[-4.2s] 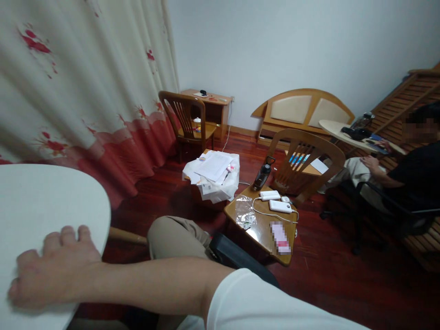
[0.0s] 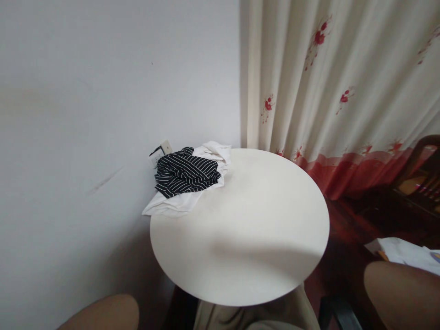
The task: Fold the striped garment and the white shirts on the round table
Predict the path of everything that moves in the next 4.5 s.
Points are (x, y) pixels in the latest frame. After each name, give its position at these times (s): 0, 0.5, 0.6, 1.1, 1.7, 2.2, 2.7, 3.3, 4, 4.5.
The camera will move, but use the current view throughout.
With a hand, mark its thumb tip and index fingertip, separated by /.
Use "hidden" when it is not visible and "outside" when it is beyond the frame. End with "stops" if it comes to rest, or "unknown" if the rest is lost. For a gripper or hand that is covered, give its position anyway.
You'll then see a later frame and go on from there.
black and white striped shirt: (187, 172) (187, 172) (187, 172) (187, 172) (189, 172) (187, 174) (195, 185) (232, 189) (232, 186) (223, 187)

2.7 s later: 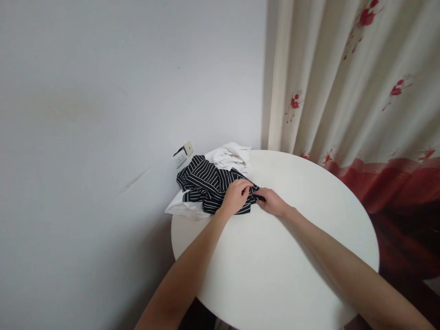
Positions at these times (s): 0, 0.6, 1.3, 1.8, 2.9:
black and white striped shirt: (214, 186) (252, 192) (253, 190) (243, 191) (237, 194)
left hand: (247, 188)/(254, 187) (224, 189)/(231, 172) (231, 178)/(233, 178) (270, 206)/(275, 186) (240, 181)/(241, 180)
right hand: (258, 202)/(251, 196) (312, 179)/(309, 172) (280, 190)/(277, 193) (272, 191)/(269, 192) (267, 205)/(254, 192)

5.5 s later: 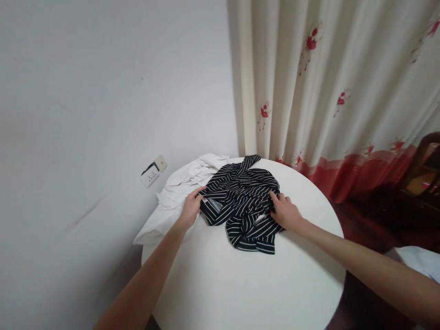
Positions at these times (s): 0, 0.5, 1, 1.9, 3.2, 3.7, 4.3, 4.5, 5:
black and white striped shirt: (244, 200) (272, 180) (267, 203) (269, 214) (268, 194) (268, 233) (275, 214) (276, 203) (274, 210)
left hand: (205, 196)/(205, 188) (224, 192)/(227, 183) (234, 223)/(234, 220) (236, 214)/(243, 215) (226, 203)/(232, 209) (236, 193)/(239, 194) (249, 155)/(249, 152) (243, 149)/(242, 138) (238, 268)/(259, 238)
right hand: (274, 213)/(270, 197) (294, 143)/(290, 143) unknown

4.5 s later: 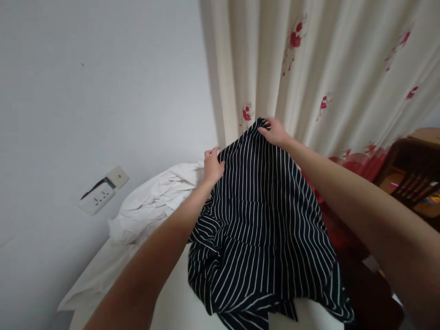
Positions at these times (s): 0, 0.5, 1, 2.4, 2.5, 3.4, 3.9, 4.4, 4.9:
black and white striped shirt: (261, 225) (259, 241) (261, 221) (263, 244) (260, 245) (256, 156) (254, 175) (255, 198) (237, 126)
left hand: (222, 161)/(221, 148) outside/(240, 293) (231, 229)/(229, 230) (238, 234)/(241, 227) (238, 234)/(242, 229) (225, 133)/(223, 137) (224, 164)/(230, 156) (210, 160)/(207, 155) (193, 120)/(192, 121)
right hand: (261, 127)/(263, 121) (300, 239)/(292, 233) (296, 251)/(290, 255) (297, 246)/(290, 245) (304, 285)/(288, 257) (295, 108)/(295, 112) (294, 159)/(286, 159) (278, 143)/(285, 142) unknown

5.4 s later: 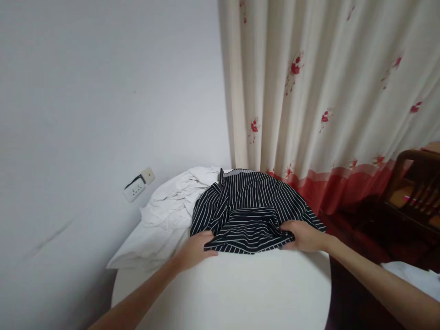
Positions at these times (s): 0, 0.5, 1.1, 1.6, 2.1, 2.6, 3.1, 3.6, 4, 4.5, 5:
black and white striped shirt: (251, 209) (254, 255) (255, 247) (253, 236) (252, 236) (253, 238) (250, 247) stops
crumpled white shirt: (176, 199) (176, 199) (176, 199) (176, 199) (176, 199) (176, 199) (176, 199) (175, 196) stops
left hand: (217, 251)/(214, 248) outside (224, 196)/(225, 185) (210, 184)/(216, 176) (239, 198)/(238, 190) (215, 229)/(220, 218) (200, 226)/(204, 214) (202, 198)/(201, 190) (195, 195)/(194, 186) (205, 210)/(204, 202) (178, 194)/(164, 178)
right hand: (284, 244)/(282, 237) (316, 317)/(314, 313) (273, 206)/(273, 200) (271, 203)/(273, 194) (271, 203)/(273, 194) (282, 196)/(281, 189) (272, 205)/(273, 198) stops

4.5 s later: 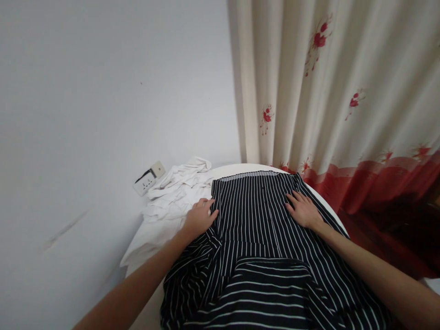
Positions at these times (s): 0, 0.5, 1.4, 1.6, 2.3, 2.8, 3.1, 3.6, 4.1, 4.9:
black and white striped shirt: (261, 249) (261, 249) (261, 249) (261, 249) (261, 249) (261, 249) (263, 258) (260, 265) (267, 282) (272, 311)
crumpled white shirt: (177, 188) (181, 188) (168, 205) (167, 203) (159, 196) (157, 207) stops
left hand: (213, 207)/(212, 198) (186, 189)/(172, 173) (177, 199)/(170, 191) (166, 190)/(161, 185) (129, 171)/(121, 168) (166, 210)/(166, 201) (201, 259)/(207, 234) (143, 271)/(148, 251) outside/(228, 327) (157, 272)/(154, 258)

